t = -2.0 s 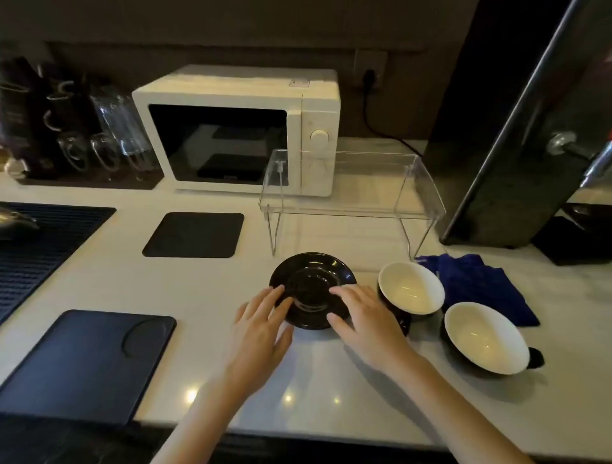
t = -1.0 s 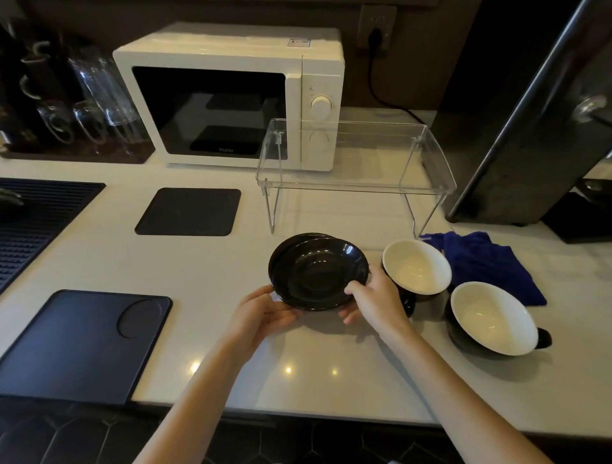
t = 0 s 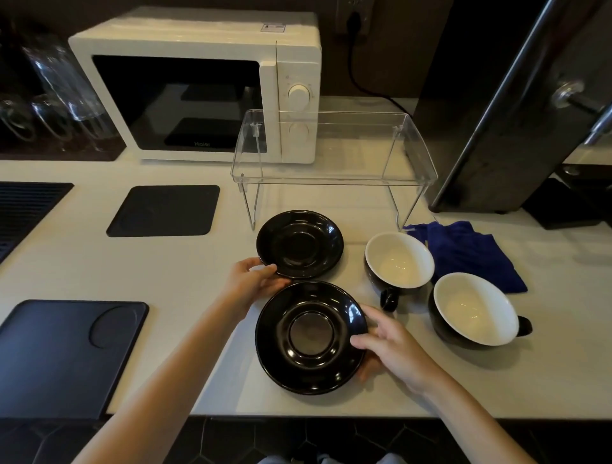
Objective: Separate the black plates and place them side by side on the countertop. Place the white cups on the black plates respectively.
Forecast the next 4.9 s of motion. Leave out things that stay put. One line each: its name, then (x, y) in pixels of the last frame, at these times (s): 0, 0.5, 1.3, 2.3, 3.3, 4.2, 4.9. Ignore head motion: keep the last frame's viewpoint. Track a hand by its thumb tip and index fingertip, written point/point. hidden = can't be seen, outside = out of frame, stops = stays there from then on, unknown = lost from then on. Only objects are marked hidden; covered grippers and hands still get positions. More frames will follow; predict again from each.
smaller black cup with white interior: (399, 263) (399, 263) (399, 263) (392, 253) (301, 233) stops
larger black cup with white interior: (474, 311) (474, 311) (474, 311) (461, 300) (311, 320) stops
left hand: (276, 268)/(273, 261) (278, 268)/(271, 261) (350, 271)/(358, 283) (382, 269)/(390, 288) (284, 252)/(290, 271) (278, 253)/(286, 259) (257, 345)/(264, 338)
right hand: (349, 339)/(337, 306) (344, 336)/(338, 309) (419, 294)/(412, 285) (493, 311)/(498, 335) (344, 303)/(366, 324) (348, 299)/(350, 310) (354, 340)/(350, 328)

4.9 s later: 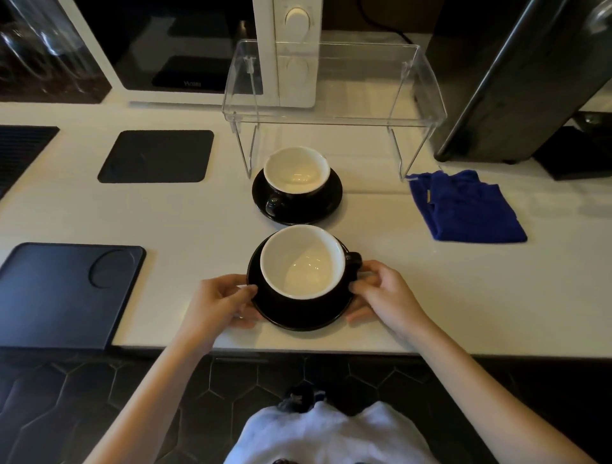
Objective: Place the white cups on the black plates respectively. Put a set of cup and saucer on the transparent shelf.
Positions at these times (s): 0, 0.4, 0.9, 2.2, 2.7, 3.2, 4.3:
larger black saucer: (302, 285) (309, 269) (344, 144) (369, 87) (373, 81) (382, 69) (383, 69)
larger black cup with white interior: (303, 264) (313, 243) (354, 108) (375, 59) (381, 51) (390, 39) (391, 40)
left hand: (253, 287)/(260, 280) (257, 269)/(265, 265) (286, 140)/(292, 140) (333, 79)/(319, 74) (366, 101)/(346, 77) (381, 85)/(351, 69) (266, 180)/(258, 186)
right hand: (349, 283)/(345, 272) (362, 267)/(357, 257) (405, 147)/(396, 139) (424, 75)/(429, 66) (434, 103)/(433, 95) (435, 103)/(436, 91) (347, 185)/(349, 172)

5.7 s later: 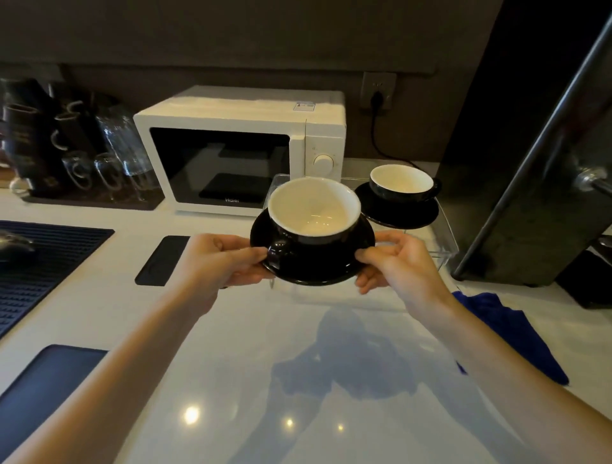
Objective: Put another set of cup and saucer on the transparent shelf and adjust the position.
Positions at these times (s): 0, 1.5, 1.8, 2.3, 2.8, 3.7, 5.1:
smaller black saucer: (312, 245) (309, 209) (308, 210) (310, 198) (310, 195) (311, 193) (311, 198)
smaller black cup with white interior: (314, 216) (310, 190) (310, 191) (310, 179) stops
left hand: (262, 251)/(267, 248) (255, 217)/(248, 214) (259, 227)/(275, 243) (259, 227)/(273, 242) (259, 228)/(273, 242) (261, 228)/(258, 220) (261, 230)/(265, 222)
right hand: (353, 253)/(360, 240) (327, 219)/(344, 215) (312, 232)/(335, 220) (313, 215)/(336, 210) (298, 215)/(303, 213) (300, 220)/(301, 220) (319, 220)/(317, 213)

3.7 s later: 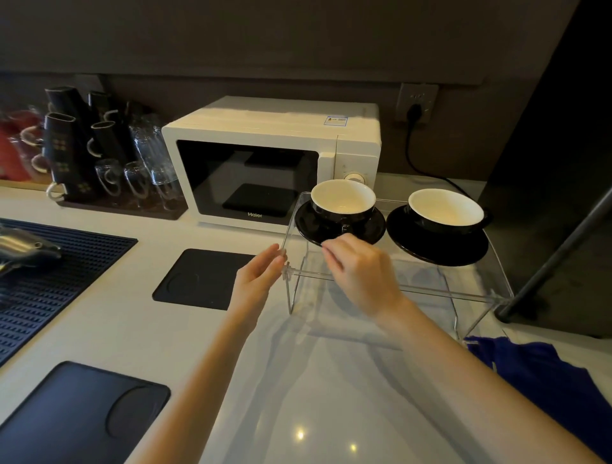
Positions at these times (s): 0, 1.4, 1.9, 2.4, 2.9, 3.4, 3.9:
left hand: (283, 257)/(280, 245) (283, 259)/(288, 249) (288, 256)/(283, 240) (385, 283)/(383, 267) (383, 286)/(381, 273) (385, 284)/(384, 268) (352, 284)/(355, 274)
right hand: (327, 252)/(327, 252) (347, 251)/(346, 242) (369, 255)/(363, 236) (464, 265)/(461, 247) (451, 263)/(452, 251) (451, 262)/(455, 250) (350, 245)/(351, 236)

